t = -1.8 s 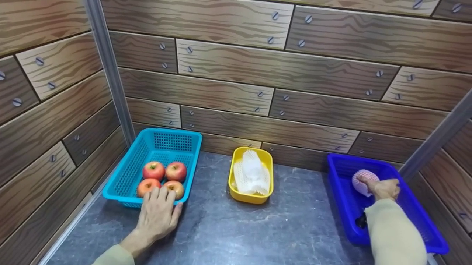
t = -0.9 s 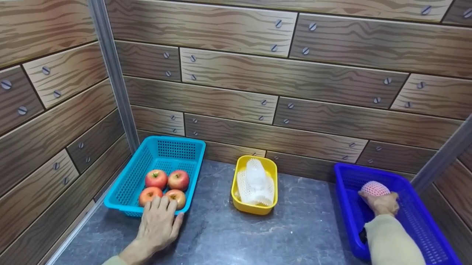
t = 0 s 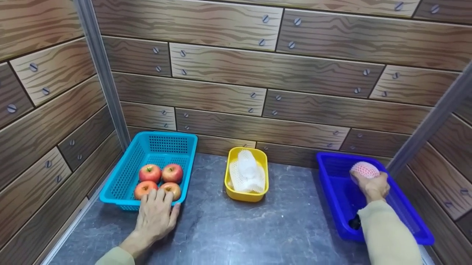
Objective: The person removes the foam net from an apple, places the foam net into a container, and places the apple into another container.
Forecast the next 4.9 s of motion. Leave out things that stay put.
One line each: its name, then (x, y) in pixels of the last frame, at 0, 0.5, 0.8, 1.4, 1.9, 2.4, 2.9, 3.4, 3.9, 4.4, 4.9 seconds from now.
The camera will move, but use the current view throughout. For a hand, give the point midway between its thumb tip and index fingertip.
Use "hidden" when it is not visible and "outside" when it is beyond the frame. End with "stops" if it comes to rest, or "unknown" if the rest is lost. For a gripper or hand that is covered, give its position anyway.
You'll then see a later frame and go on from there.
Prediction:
red apple: (364, 173) (370, 166) (369, 168) (345, 170) (311, 182) (279, 213) (259, 238) (256, 244) (255, 244) (255, 243) (259, 231)
white foam net: (364, 172) (370, 164) (369, 167) (344, 170) (310, 182) (278, 213) (258, 238) (256, 245) (255, 244) (255, 243) (259, 232)
left hand: (183, 204) (184, 204) (183, 204) (183, 205) (183, 205) (183, 205) (184, 205) (183, 205) (189, 203) (220, 210) (242, 222)
right hand: (370, 175) (374, 169) (373, 171) (350, 175) (315, 187) (284, 216) (266, 240) (263, 246) (263, 246) (262, 244) (267, 233)

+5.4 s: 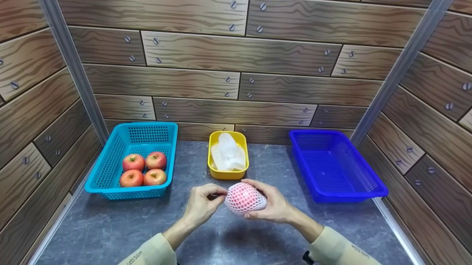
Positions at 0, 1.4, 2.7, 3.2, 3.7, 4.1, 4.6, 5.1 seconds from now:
red apple: (243, 198) (237, 200) (211, 189) (183, 168) (168, 155) (171, 158) (179, 164) (183, 170)
white foam net: (245, 199) (245, 203) (247, 189) (250, 180) (249, 180) (249, 174) (253, 150) (247, 139)
left hand: (235, 196) (248, 201) (223, 189) (196, 168) (180, 155) (182, 157) (191, 163) (195, 169)
right hand: (251, 199) (250, 201) (265, 190) (268, 184) (268, 183) (267, 178) (267, 156) (258, 147)

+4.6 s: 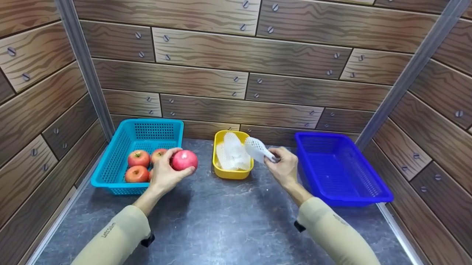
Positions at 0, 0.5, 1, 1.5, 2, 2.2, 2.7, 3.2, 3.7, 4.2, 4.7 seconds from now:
red apple: (184, 161) (189, 168) (187, 172) (185, 171) (185, 168) (182, 164) (170, 155) (157, 143) (148, 134) (146, 133) (153, 132)
white foam net: (259, 150) (253, 139) (236, 147) (230, 151) (233, 147) (237, 146) (241, 146) stops
left hand: (196, 161) (201, 167) (200, 171) (197, 171) (196, 167) (194, 162) (182, 154) (168, 143) (159, 134) (156, 134) (162, 133)
right hand: (272, 157) (264, 148) (246, 156) (240, 162) (240, 160) (243, 155) (249, 153) (253, 160) (255, 178) (261, 195) (264, 202)

